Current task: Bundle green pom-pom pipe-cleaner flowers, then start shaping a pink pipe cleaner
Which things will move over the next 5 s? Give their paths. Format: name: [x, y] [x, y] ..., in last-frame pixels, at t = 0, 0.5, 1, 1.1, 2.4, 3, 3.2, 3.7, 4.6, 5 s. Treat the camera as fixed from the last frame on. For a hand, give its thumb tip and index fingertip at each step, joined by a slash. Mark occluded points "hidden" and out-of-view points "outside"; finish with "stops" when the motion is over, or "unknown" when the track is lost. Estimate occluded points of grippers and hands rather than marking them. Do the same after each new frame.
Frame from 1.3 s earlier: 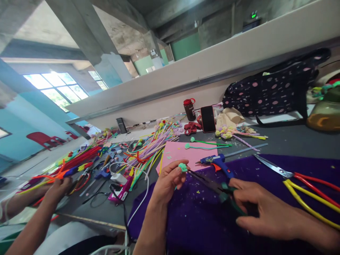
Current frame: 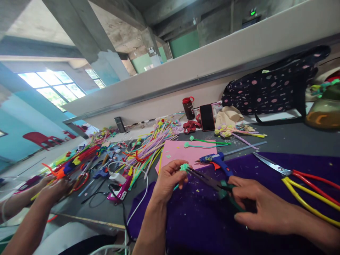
green pom-pom pipe-cleaner flower: [184, 169] [185, 169] [187, 170] [188, 171] [178, 170] [195, 169] [195, 162] [191, 167] [170, 155] [171, 156]
left hand: [188, 173]/[187, 164] [189, 173]/[188, 165] [190, 175]/[191, 166] [190, 175]/[192, 167] [169, 156]/[177, 152] [185, 162]/[189, 156] [182, 160]/[189, 154] [188, 161]/[193, 160] [165, 150]/[165, 151] [165, 151]/[165, 151]
right hand: [243, 214]/[249, 212] [242, 213]/[249, 212] [242, 211]/[251, 212] [242, 210]/[250, 211] [232, 198]/[233, 200] [198, 174]/[200, 176] [195, 165]/[197, 168] [189, 168]/[194, 172] [193, 167]/[202, 174] [197, 171]/[203, 177]

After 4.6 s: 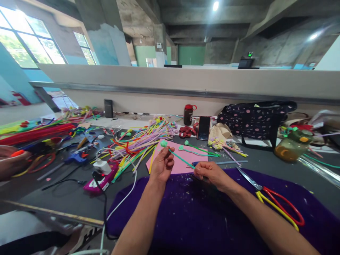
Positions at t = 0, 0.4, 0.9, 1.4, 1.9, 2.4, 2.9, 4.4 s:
green pom-pom pipe-cleaner flower: [175, 154] [173, 155] [172, 153] [172, 158] [170, 157] [171, 157] [175, 161] [186, 158]
green pom-pom pipe-cleaner flower: [189, 151] [189, 151] [189, 151] [189, 151] [189, 151] [189, 145] [187, 152] [199, 144]
left hand: [169, 148]/[169, 149] [167, 149]/[167, 148] [166, 149]/[167, 147] [167, 149]/[169, 150] [167, 149]/[170, 148] [170, 150]/[172, 150] [177, 160]/[175, 159] [186, 162]/[185, 162]
right hand: [196, 169]/[201, 177] [196, 173]/[200, 180] [205, 166]/[209, 172] [207, 166]/[208, 171] [196, 151]/[195, 152] [190, 145]/[191, 147] [187, 162]/[186, 163] [195, 155]/[195, 153]

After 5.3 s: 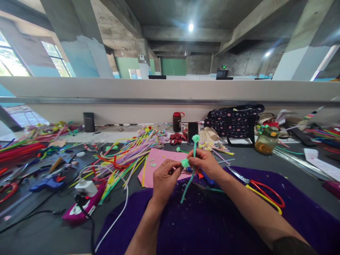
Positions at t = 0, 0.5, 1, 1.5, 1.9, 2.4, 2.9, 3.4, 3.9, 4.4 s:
green pom-pom pipe-cleaner flower: [184, 164] [184, 163] [180, 161] [177, 160] [176, 159] [182, 161] [185, 164] [179, 157] stops
green pom-pom pipe-cleaner flower: [194, 150] [196, 148] [196, 150] [192, 150] [189, 152] [184, 149] [175, 162] [170, 159] [171, 158] [169, 163]
left hand: [182, 168]/[183, 168] [182, 167]/[182, 168] [180, 166]/[181, 169] [179, 165]/[182, 169] [178, 165]/[181, 168] [180, 168]/[179, 167] [184, 170]/[182, 165] [178, 164]/[178, 167] [177, 165]/[176, 169] [178, 167]/[176, 165]
right hand: [189, 160]/[188, 159] [191, 157]/[190, 158] [190, 159]/[188, 161] [189, 159]/[187, 163] [186, 163]/[185, 168] [185, 166]/[185, 171] [184, 170]/[181, 171] [180, 172]/[181, 176] [181, 172]/[184, 178] [182, 171]/[179, 173]

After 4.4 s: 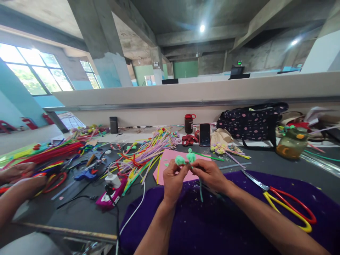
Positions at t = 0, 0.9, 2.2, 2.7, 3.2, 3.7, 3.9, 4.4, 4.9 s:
green pom-pom pipe-cleaner flower: [181, 161] [178, 155] [183, 154] [184, 155] [188, 158] [188, 158] [187, 158] [186, 157] [185, 156]
left hand: [189, 166]/[188, 164] [189, 164]/[187, 168] [192, 166]/[191, 167] [191, 166]/[190, 169] [194, 166]/[193, 172] stops
right hand: [192, 170]/[190, 172] [192, 169]/[191, 170] [192, 168]/[192, 172] [192, 170]/[193, 174] [196, 165]/[198, 166] [196, 163]/[197, 167] [195, 163]/[196, 166] [196, 164]/[196, 164] [195, 164]/[195, 164]

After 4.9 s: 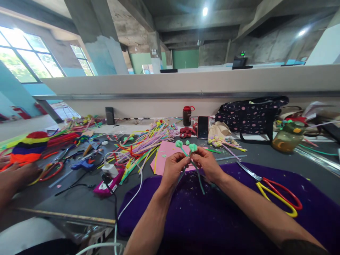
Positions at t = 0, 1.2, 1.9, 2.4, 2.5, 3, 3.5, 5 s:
green pom-pom pipe-cleaner flower: [192, 150] [184, 147] [193, 148] [192, 149] [192, 149] [194, 148] stops
green pom-pom pipe-cleaner flower: [181, 147] [174, 151] [182, 153] stops
left hand: [191, 158]/[189, 160] [185, 155]/[182, 152] [191, 160]/[189, 155] [191, 159]/[189, 152] [191, 159]/[188, 151] [191, 158]/[189, 158] stops

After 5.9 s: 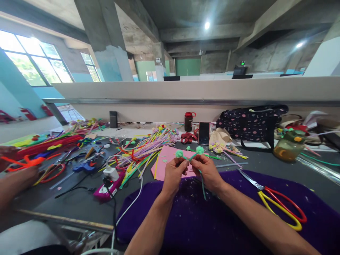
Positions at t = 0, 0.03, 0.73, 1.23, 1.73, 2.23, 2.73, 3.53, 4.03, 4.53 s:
green pom-pom pipe-cleaner flower: [198, 152] [198, 152] [201, 151] [199, 152] [198, 152] [192, 148] stops

